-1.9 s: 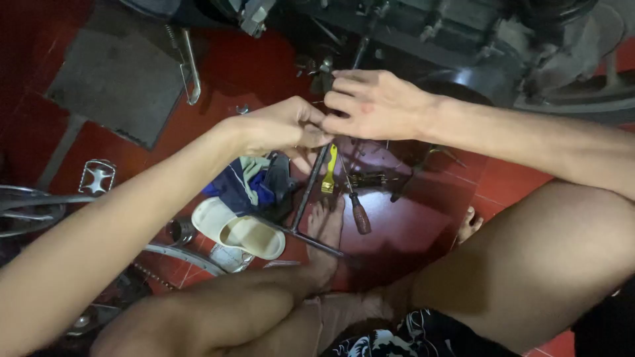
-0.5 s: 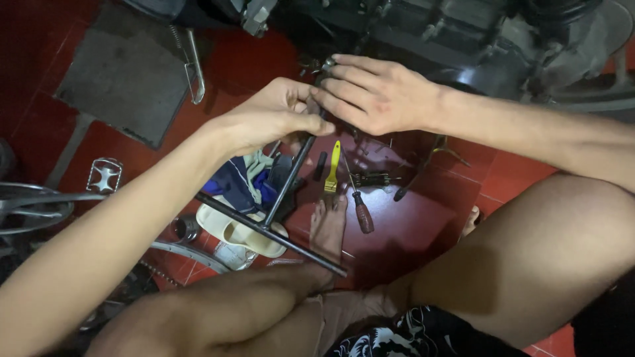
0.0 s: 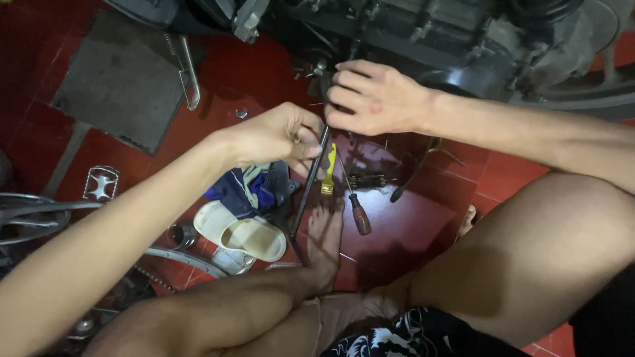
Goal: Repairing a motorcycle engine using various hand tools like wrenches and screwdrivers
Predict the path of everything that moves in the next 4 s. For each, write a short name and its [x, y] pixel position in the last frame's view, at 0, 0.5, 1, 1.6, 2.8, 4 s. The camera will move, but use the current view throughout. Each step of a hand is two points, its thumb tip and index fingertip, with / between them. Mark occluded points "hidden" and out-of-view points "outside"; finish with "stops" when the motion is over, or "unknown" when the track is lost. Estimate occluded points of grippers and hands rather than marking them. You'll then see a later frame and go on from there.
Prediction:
black T-handle socket wrench: [319, 156] [309, 150] [312, 152] [307, 151] [275, 145] [280, 143]
left hand: [318, 155]/[323, 153] [331, 149]/[300, 140] [318, 148]/[311, 146] [314, 147]/[303, 145] [280, 150]/[272, 160] [260, 161]/[294, 136]
right hand: [333, 101]/[333, 104] [328, 106]/[324, 104] [327, 109]/[311, 100] [325, 103]/[327, 106] [290, 112]/[281, 110] [298, 96]/[300, 99]

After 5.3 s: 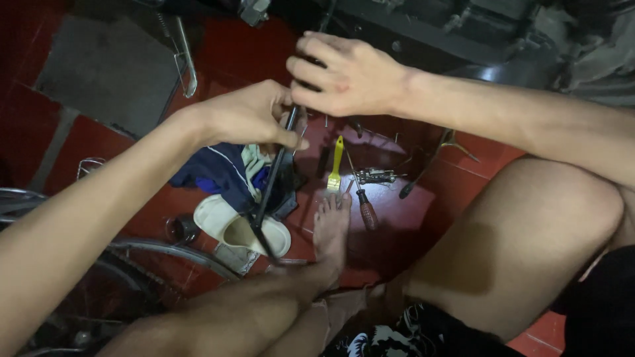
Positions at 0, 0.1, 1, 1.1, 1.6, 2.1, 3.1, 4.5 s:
left hand: [301, 146]/[287, 142] [302, 133]/[287, 137] [299, 132]/[311, 123] [297, 131]/[296, 128] [291, 134]/[311, 128] [309, 119]/[299, 124] [295, 113]/[304, 117] [291, 103]/[288, 112]
right hand: [300, 82]/[304, 79] [304, 81]/[312, 79] [308, 76]/[295, 76] [303, 79]/[291, 75] [318, 84]/[311, 81] [311, 84]/[298, 76] [292, 63]/[298, 67] [286, 74]/[283, 67]

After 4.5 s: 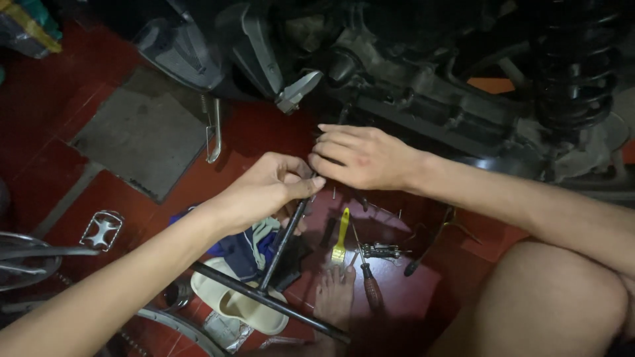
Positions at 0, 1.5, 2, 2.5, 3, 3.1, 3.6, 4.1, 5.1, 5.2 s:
left hand: [314, 183]/[310, 189] [305, 192]/[297, 186] [306, 211]/[314, 205] [315, 208]/[301, 196] [303, 207]/[310, 196] [300, 205]/[306, 194] [312, 209]/[312, 205] [306, 216]/[313, 220] [300, 219]/[315, 207] [299, 216]/[306, 215]
right hand: [316, 163]/[313, 157] [320, 161]/[306, 153] [317, 162]/[326, 163] [318, 151]/[319, 153] [319, 163]/[312, 162] [315, 161]/[311, 159] [314, 156]/[323, 156] [318, 162]/[321, 163] [316, 154]/[323, 156] [316, 159]/[319, 158]

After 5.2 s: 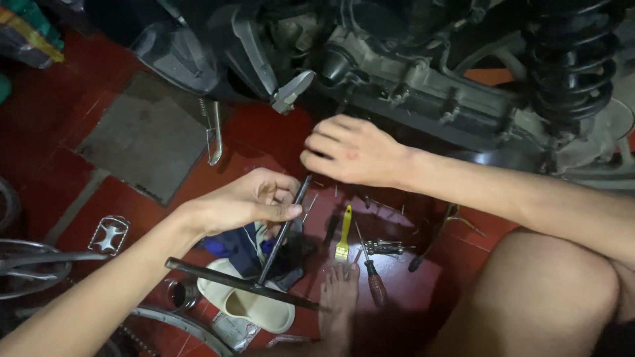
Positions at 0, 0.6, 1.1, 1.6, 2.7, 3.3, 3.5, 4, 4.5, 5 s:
black T-handle socket wrench: [297, 203] [296, 202] [324, 245] [393, 268] [492, 317] [493, 297] [484, 288] [475, 284] [475, 287] [486, 279]
left hand: [294, 213]/[301, 213] [293, 216]/[289, 216] [331, 267]/[326, 269] [395, 284]/[393, 297] [497, 332]/[484, 335] [481, 347]/[457, 330] outside/[436, 338] [460, 352]/[446, 334] outside/[455, 340] outside/[474, 335]
right hand: [305, 155]/[309, 154] [304, 158]/[308, 160] [323, 211]/[327, 209] [415, 244]/[417, 241] [520, 286]/[523, 286] [519, 296]/[519, 288] [518, 276]/[506, 270] [515, 304]/[496, 283] [490, 301]/[476, 293] [499, 293]/[496, 302]

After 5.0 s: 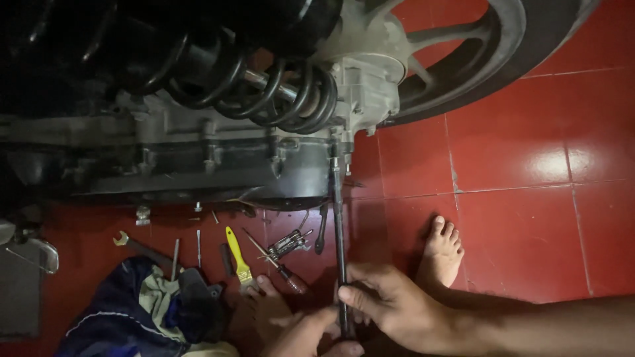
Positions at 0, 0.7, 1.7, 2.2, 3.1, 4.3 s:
black T-handle socket wrench: [342, 270] [328, 265] [350, 282] [346, 285] [350, 280] [349, 277]
left hand: [358, 352]/[357, 318] [338, 351]/[330, 332] outside outside/[369, 356] outside [352, 348]/[370, 342]
right hand: [343, 295]/[343, 305] [334, 292]/[328, 291] [354, 287]/[341, 275] [343, 295]/[355, 289] [345, 301]/[355, 297] [350, 292]/[345, 277]

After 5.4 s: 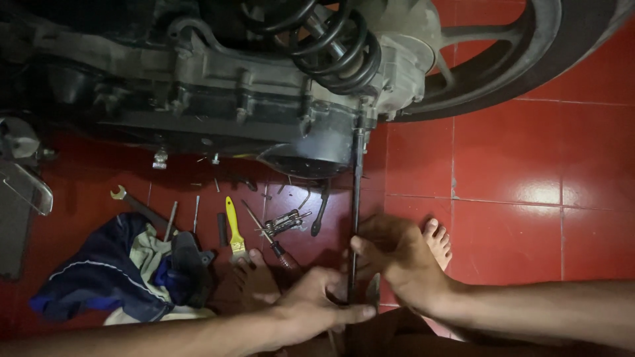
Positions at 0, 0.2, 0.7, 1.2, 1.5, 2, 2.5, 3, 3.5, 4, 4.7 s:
black T-handle socket wrench: [353, 250] [355, 250] [355, 250] [359, 250] [358, 250] [355, 251] [357, 251] [355, 249] [354, 250] [356, 250] [354, 276]
left hand: [367, 314]/[359, 312] [352, 318]/[370, 315] [369, 314]/[360, 318] [367, 327]/[346, 322] [357, 331]/[374, 314] [363, 331]/[337, 322] [360, 331]/[359, 326] [347, 322]/[347, 316] [359, 320]/[364, 315] [358, 330]/[360, 326] [347, 346]/[346, 325]
right hand: [355, 247]/[353, 241] [360, 241]/[344, 236] [356, 246]/[349, 236] [349, 252]/[353, 220] [360, 244]/[343, 227] [359, 246]/[355, 246] [353, 256]/[356, 254] [359, 247]/[348, 240] [359, 248]/[349, 239] [352, 247]/[352, 243] [355, 266]/[350, 256]

